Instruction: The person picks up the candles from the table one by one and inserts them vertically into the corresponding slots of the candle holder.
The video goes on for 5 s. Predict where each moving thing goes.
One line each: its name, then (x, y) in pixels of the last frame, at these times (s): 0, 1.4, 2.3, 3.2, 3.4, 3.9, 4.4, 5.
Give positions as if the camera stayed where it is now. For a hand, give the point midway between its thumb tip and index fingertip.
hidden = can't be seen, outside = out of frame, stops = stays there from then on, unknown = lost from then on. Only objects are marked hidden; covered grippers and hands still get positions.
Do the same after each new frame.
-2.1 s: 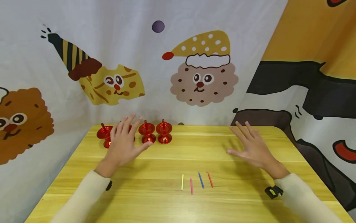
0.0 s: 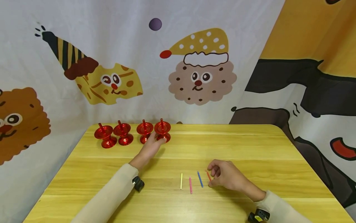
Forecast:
red metal candle holder: (162, 131) (168, 134) (181, 141) (191, 144) stops
thin red candle: (209, 178) (209, 166) (198, 146) (194, 128) stops
left hand: (164, 134) (169, 136) (183, 145) (191, 148) (192, 149) stops
right hand: (209, 180) (210, 170) (199, 148) (195, 126) (195, 126) (195, 127) stops

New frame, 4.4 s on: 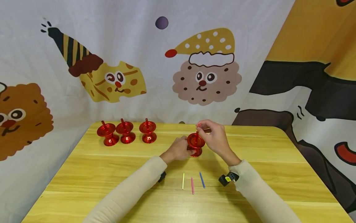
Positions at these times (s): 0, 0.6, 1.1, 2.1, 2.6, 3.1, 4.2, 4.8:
red metal candle holder: (196, 144) (196, 144) (196, 144) (196, 144) (198, 146) (202, 147) (219, 148) (220, 148)
red metal candle holder: (149, 131) (149, 131) (149, 131) (149, 131) (149, 131) (149, 131) (148, 131) (156, 133)
thin red candle: (198, 128) (199, 129) (199, 128) (198, 129) (200, 129) (206, 130) (223, 132) (224, 132)
left hand: (196, 150) (196, 150) (196, 149) (197, 151) (184, 147) (152, 130) (147, 126) (156, 129)
right hand: (199, 128) (199, 129) (199, 130) (194, 140) (196, 142) (202, 143) (218, 145) (227, 150)

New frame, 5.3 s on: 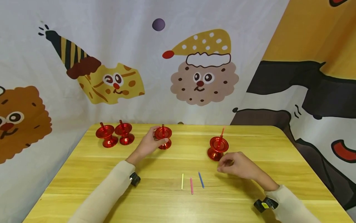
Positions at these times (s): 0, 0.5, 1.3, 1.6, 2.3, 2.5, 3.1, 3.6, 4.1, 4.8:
red metal candle holder: (164, 136) (174, 139) (182, 143) (183, 144) (185, 144) (186, 144) (189, 145) (190, 145) stops
thin blue candle: (201, 180) (201, 180) (201, 180) (200, 181) (197, 169) (196, 162) (197, 136) (196, 129) stops
left hand: (164, 133) (174, 136) (183, 140) (185, 141) (187, 141) (188, 141) (192, 141) (193, 142) stops
right hand: (220, 169) (206, 179) (205, 183) (206, 183) (201, 173) (199, 168) (196, 140) (195, 131) (195, 131) (200, 140)

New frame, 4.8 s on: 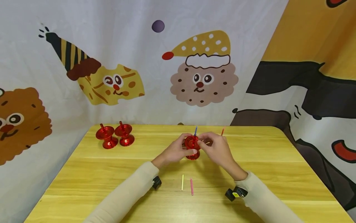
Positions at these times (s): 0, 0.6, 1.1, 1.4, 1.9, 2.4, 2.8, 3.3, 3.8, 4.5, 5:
red metal candle holder: (125, 134) (125, 134) (125, 134) (125, 134) (125, 134) (125, 134) (125, 134) (125, 133) (129, 133) (137, 133) (143, 134)
thin pink candle: (192, 187) (192, 187) (192, 187) (192, 186) (193, 183) (194, 181) stops
left hand: (195, 143) (198, 143) (200, 144) (197, 143) (167, 140) (132, 137) (124, 135) (123, 132) (128, 130) (135, 131) (141, 131)
right hand: (199, 141) (201, 172) (195, 183) (192, 188) (194, 187) (195, 186) (197, 186) (200, 187) (202, 184) stops

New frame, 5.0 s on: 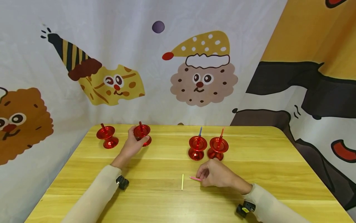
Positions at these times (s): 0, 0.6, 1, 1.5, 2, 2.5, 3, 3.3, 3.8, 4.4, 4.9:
red metal candle holder: (143, 134) (150, 136) (156, 137) (161, 140) (167, 141) (171, 144) (174, 145) stops
thin pink candle: (196, 179) (194, 174) (189, 169) (185, 162) (182, 153) (179, 144) (177, 132) stops
left hand: (141, 131) (149, 133) (155, 134) (162, 136) (168, 138) (172, 139) (175, 141) stops
right hand: (201, 183) (198, 178) (194, 174) (188, 168) (182, 158) (179, 145) (177, 131) (176, 130) (176, 131) stops

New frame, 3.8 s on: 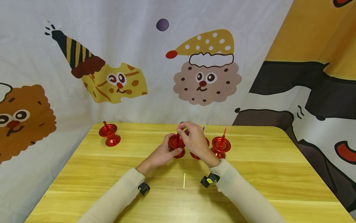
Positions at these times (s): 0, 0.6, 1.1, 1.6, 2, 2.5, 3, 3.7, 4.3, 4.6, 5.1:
left hand: (179, 141) (179, 141) (180, 141) (180, 141) (180, 141) (182, 140) (177, 140) (144, 132) (105, 121) (103, 124) (107, 129)
right hand: (179, 130) (179, 131) (178, 132) (187, 143) (194, 167) (186, 183) (185, 184) (188, 180) stops

